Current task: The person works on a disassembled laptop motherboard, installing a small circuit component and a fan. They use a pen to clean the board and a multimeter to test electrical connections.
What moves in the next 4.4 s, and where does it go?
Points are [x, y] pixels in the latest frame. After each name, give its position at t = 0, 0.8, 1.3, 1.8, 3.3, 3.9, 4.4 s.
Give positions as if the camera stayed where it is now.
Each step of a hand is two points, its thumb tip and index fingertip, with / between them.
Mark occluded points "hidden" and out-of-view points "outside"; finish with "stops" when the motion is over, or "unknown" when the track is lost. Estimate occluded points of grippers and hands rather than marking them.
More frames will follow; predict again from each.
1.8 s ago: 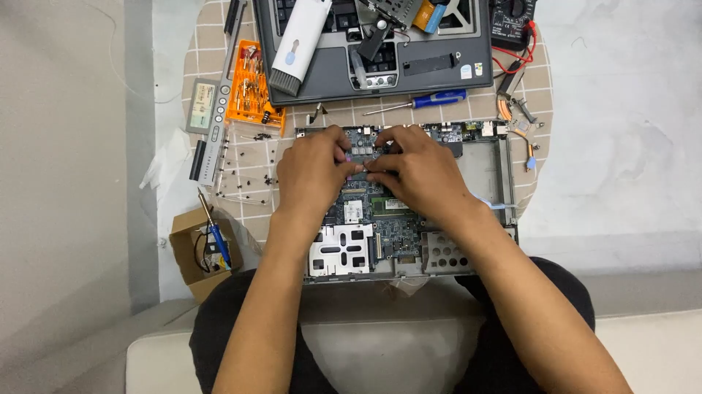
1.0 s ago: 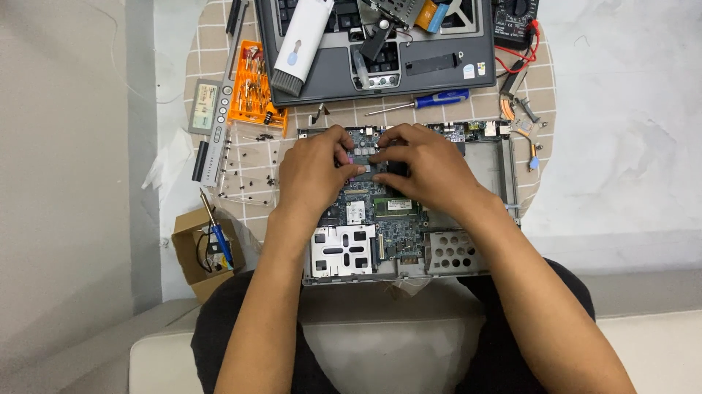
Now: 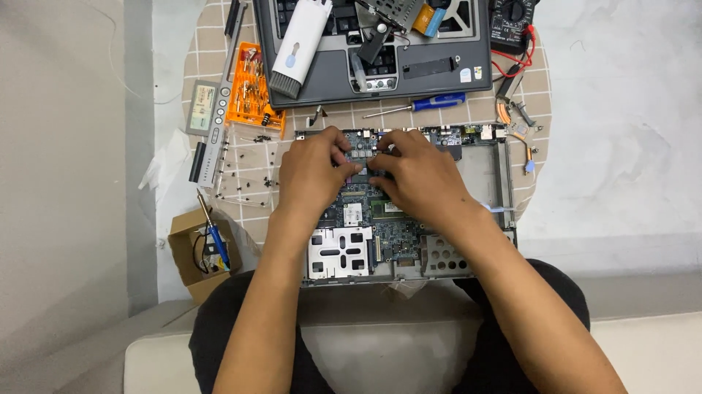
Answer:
small square CPU chip: [360, 171] [359, 171] [358, 170] [360, 173] [392, 143] stops
left hand: [355, 171]/[349, 154] [354, 173]/[349, 154] [355, 171]/[349, 153] [362, 185]/[364, 164] [383, 155]/[399, 137] stops
right hand: [378, 181]/[376, 172] [375, 177]/[374, 172] [381, 191]/[367, 169] [392, 181]/[381, 162] [405, 146]/[404, 132] [405, 150]/[407, 136] [404, 154]/[407, 138]

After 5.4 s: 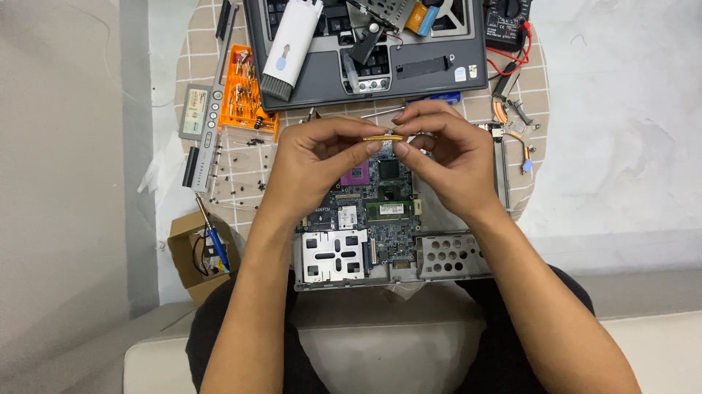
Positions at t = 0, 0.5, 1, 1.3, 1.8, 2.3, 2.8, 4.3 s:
small square CPU chip: [383, 138] [385, 139] [392, 138] [395, 137] [395, 137] [395, 138] [396, 137] [404, 139]
left hand: [381, 150]/[379, 129] [384, 151]/[379, 130] [385, 148]/[380, 131] [387, 148]/[384, 133] [384, 145]/[384, 134] [384, 145]/[386, 137] [382, 146]/[384, 137] [413, 156]/[400, 108]
right hand: [395, 147]/[398, 127] [391, 146]/[394, 130] [391, 148]/[395, 126] [393, 144]/[397, 125] [392, 142]/[395, 126] [393, 143]/[395, 129] [394, 142]/[395, 128] [420, 125]/[413, 137]

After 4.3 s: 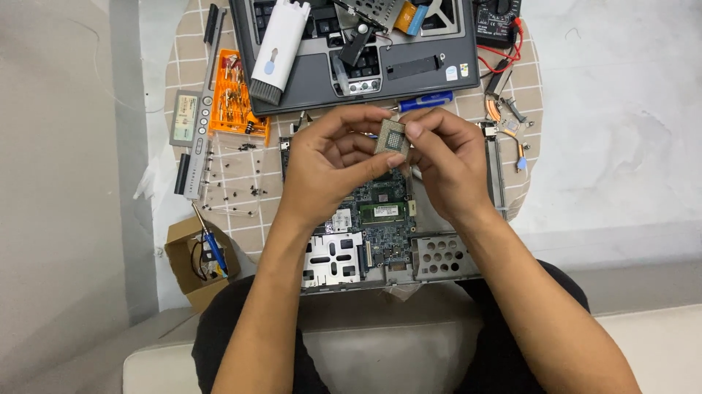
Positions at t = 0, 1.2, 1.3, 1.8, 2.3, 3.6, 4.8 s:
small square CPU chip: [394, 140] [441, 37] [451, 30] [446, 26] [444, 33] [442, 30] [371, 112]
left hand: [402, 158]/[388, 109] [479, 73]/outside [482, 67]/outside [476, 53]/outside [474, 59]/outside [462, 44]/outside [380, 135]/[380, 88]
right hand: [410, 125]/[404, 138] [475, 18]/outside [472, 20]/[472, 4] [462, 23]/[465, 9] [462, 25]/[463, 15] [450, 57]/[460, 33] [382, 117]/[381, 83]

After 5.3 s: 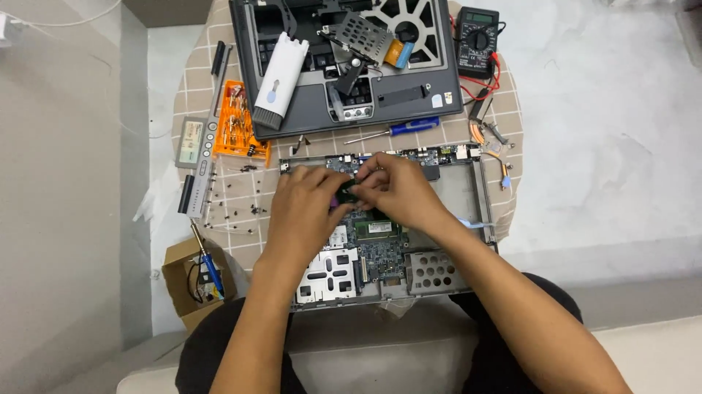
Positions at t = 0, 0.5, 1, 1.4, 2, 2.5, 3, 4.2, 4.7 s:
left hand: [345, 208]/[350, 179] [345, 211]/[349, 185] [343, 207]/[348, 192] stops
right hand: [356, 194]/[357, 179] [375, 189]/[369, 176] [377, 185]/[371, 175] [370, 189]/[362, 189] [378, 198]/[365, 198] [382, 201]/[364, 199] stops

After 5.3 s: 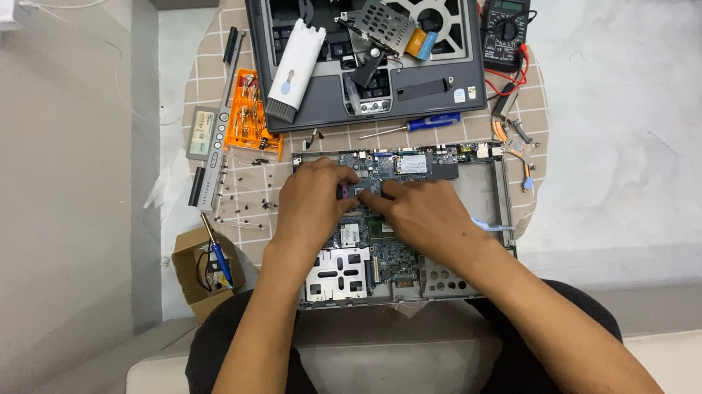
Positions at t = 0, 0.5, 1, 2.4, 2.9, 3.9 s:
left hand: [350, 205]/[354, 185] [348, 205]/[355, 185] [347, 201]/[355, 185] [353, 206]/[356, 182] [347, 211]/[351, 196] [269, 207]/[272, 183]
right hand: [394, 200]/[370, 198] [393, 208]/[365, 200] [388, 212]/[359, 193] [393, 200]/[366, 183] [438, 177]/[421, 154] [431, 174]/[429, 151]

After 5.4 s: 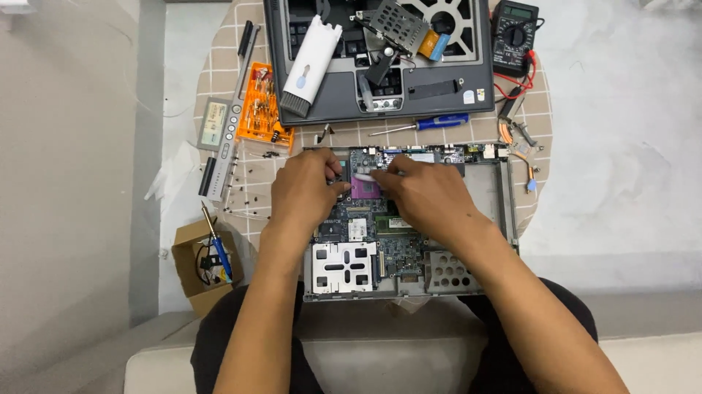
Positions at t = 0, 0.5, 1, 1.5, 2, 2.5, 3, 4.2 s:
light blue toothbrush: [403, 188] [402, 184] [416, 213] [399, 209] [394, 213] [421, 217] [470, 254] [411, 261]
left hand: [342, 189]/[339, 177] [342, 193]/[340, 177] [339, 193]/[338, 178] [338, 193]/[338, 179] [337, 192]/[338, 178] [340, 193]/[340, 179] [351, 241]/[345, 228] [350, 239]/[344, 229]
right hand: [389, 185]/[377, 183] [391, 182]/[379, 178] [409, 209]/[402, 214] [393, 197]/[384, 210] [389, 200]/[380, 212] [417, 202]/[402, 211] [469, 228]/[442, 208] [381, 249]/[378, 244]

